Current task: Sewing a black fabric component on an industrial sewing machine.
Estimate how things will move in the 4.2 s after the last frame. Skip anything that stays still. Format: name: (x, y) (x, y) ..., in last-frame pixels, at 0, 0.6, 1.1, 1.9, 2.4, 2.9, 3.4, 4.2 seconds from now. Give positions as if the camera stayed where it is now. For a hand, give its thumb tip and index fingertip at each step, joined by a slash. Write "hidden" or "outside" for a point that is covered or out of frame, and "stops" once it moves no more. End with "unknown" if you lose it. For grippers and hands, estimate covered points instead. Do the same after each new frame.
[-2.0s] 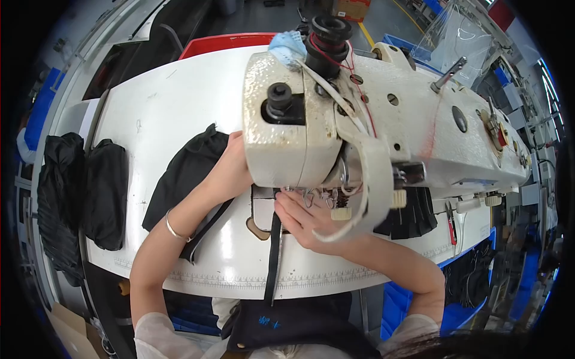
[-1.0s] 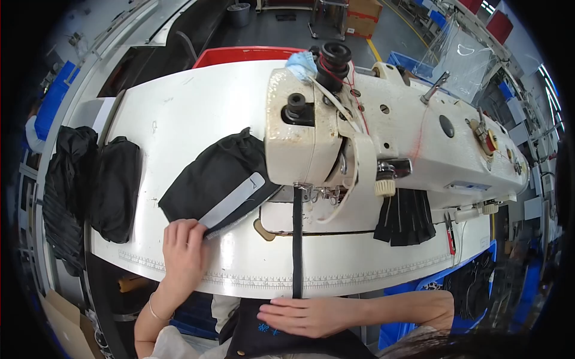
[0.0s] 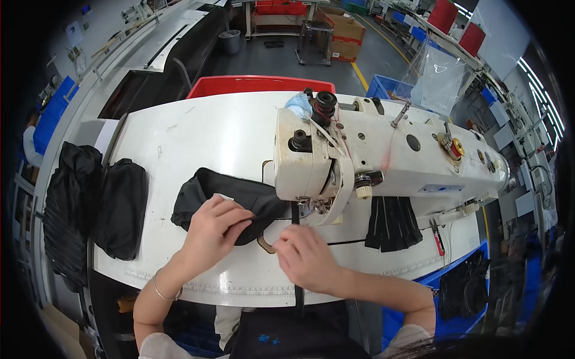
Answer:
black fabric pouch with gray stripe: (229, 199) (223, 195) (211, 201) (202, 203) (197, 221) (204, 235) (203, 233) (207, 216)
black zipper strip: (297, 251) (291, 259) (293, 271) (292, 273) hidden hidden hidden (293, 280)
left hand: (249, 230)/(252, 212) (276, 227)/(279, 209) (267, 237)/(275, 225) (259, 242)/(275, 228) (263, 248)/(273, 234) (268, 255)/(276, 236) (274, 255)/(281, 241) (277, 244)/(288, 232)
right hand: (277, 254)/(276, 240) (300, 298)/(284, 270) (294, 246)/(283, 233) (300, 251)/(295, 241) (309, 260)/(306, 257) (302, 259)/(291, 253) (309, 256)/(301, 249) (299, 259)/(291, 253)

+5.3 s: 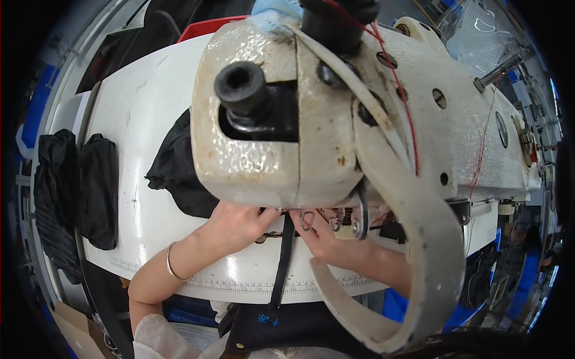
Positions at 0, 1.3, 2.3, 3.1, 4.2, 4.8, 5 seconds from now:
black fabric pouch with gray stripe: (180, 175) (195, 188) (197, 221) (241, 228) stops
black zipper strip: (285, 258) (282, 252) (288, 264) (292, 232) stops
left hand: (259, 219)/(270, 207) (268, 216)/(271, 210) (268, 244)/(281, 228) (256, 302)/(263, 299) (272, 289)/(280, 279) (274, 288)/(286, 277) (270, 284)/(284, 266)
right hand: (314, 231)/(284, 213) (307, 225)/(299, 219) (307, 250)/(300, 239) (309, 287)/(296, 277) (310, 288)/(302, 279) (317, 295)/(305, 279) (321, 286)/(303, 267)

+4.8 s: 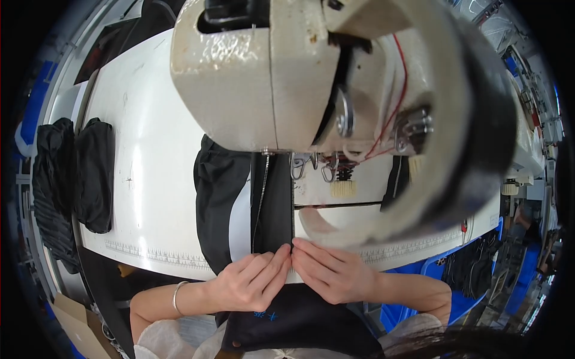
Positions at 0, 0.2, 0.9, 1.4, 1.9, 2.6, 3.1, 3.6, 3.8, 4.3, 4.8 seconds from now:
black fabric pouch with gray stripe: (241, 206) (238, 209) hidden hidden hidden hidden (205, 200) (204, 182) (198, 106) (215, 102) (256, 249)
black zipper strip: (290, 206) (287, 208) hidden hidden hidden hidden hidden hidden hidden (242, 83) (260, 210)
left hand: (269, 269)/(281, 256) (265, 264)/(279, 244) (246, 202)/(260, 182) (248, 220)/(265, 209) (251, 221)/(268, 211) (252, 216)/(274, 206) (263, 212)/(277, 202) (263, 202)/(277, 188) (259, 172)/(271, 160) (268, 166)/(275, 150) (208, 206)/(196, 192)
right hand: (314, 277)/(301, 259) (318, 267)/(300, 247) (308, 213)/(311, 205) (311, 215)/(310, 203) (311, 209)/(305, 198) (305, 205)/(299, 196) (318, 192)/(310, 186) (310, 203)/(298, 190) (319, 193)/(309, 179) (304, 185)/(304, 183) (328, 244)/(331, 246)

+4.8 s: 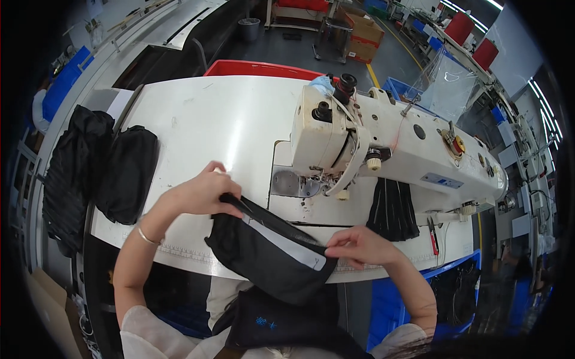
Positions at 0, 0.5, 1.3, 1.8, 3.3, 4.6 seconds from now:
black fabric pouch with gray stripe: (272, 254) (297, 267) (452, 292) (389, 299) hidden hidden
black zipper strip: (280, 224) (265, 236) hidden hidden hidden hidden
black fabric pouch with gray stripe and label: (127, 174) (127, 174) (127, 174) (127, 174) (231, 68) (209, 200)
left hand: (238, 218)/(229, 206) (251, 243)/(252, 230) (306, 258)/(323, 241) (300, 267)/(309, 262) (117, 192)/(118, 185) (209, 171)/(215, 162)
right hand: (328, 253)/(330, 257) (281, 254)/(279, 218) (436, 309)/(446, 297) (371, 296)/(384, 284) (204, 90)/(216, 99) (224, 227)/(217, 217)

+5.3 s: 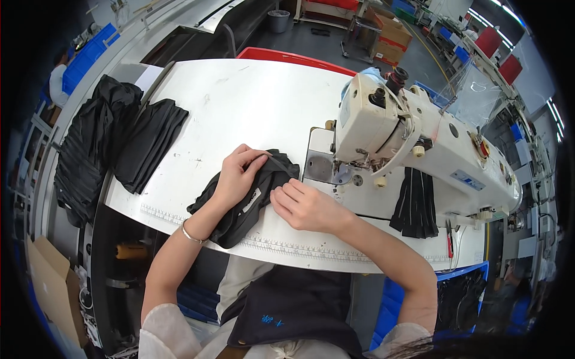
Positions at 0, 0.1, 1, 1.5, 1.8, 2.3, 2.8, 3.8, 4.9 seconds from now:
black fabric pouch with gray stripe and label: (247, 197) (246, 199) (258, 195) (263, 217) (282, 208) (293, 201) (300, 182) stops
left hand: (262, 160)/(267, 156) (261, 160)/(266, 157) (267, 157)/(285, 136) (294, 163)/(300, 159) (325, 152)/(334, 145) (336, 129)/(341, 124) (314, 189)/(320, 185) (378, 208)/(397, 198) (412, 164)/(415, 157)
right hand: (284, 207)/(282, 200) (293, 208)/(288, 202) (296, 192)/(291, 167) (291, 242)/(282, 218) (316, 247)/(302, 222) (320, 232)/(312, 209) unknown

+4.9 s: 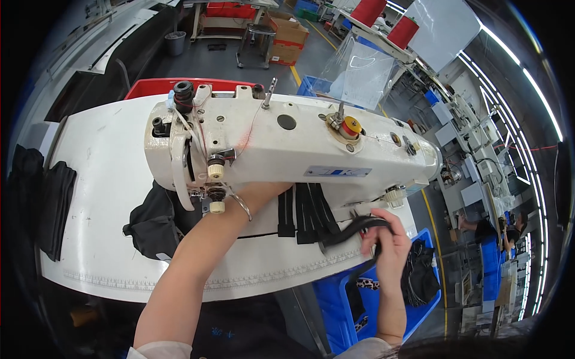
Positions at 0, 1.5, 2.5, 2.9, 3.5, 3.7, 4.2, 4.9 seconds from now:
black fabric pouch with gray stripe and label: (160, 223) (160, 223) (160, 223) (153, 213) (137, 192) (128, 192) (122, 203) (116, 202)
black zipper strip: (358, 226) (195, 305) (234, 312) (216, 267) (211, 264) (211, 266) (208, 268) (206, 274)
left hand: (291, 164)/(294, 155) (190, 310)/(190, 303) (209, 294)/(218, 283) (179, 267)/(181, 239) (174, 232)/(177, 223) (183, 233)/(188, 219) (177, 246)/(184, 231) (176, 243)/(188, 230)
right hand: (380, 227)/(372, 209) (204, 310)/(199, 299) (233, 312)/(228, 306) (224, 259)/(212, 243) (220, 237)/(211, 227) (223, 239)/(216, 233) (218, 255)/(204, 238) (213, 251)/(212, 242)

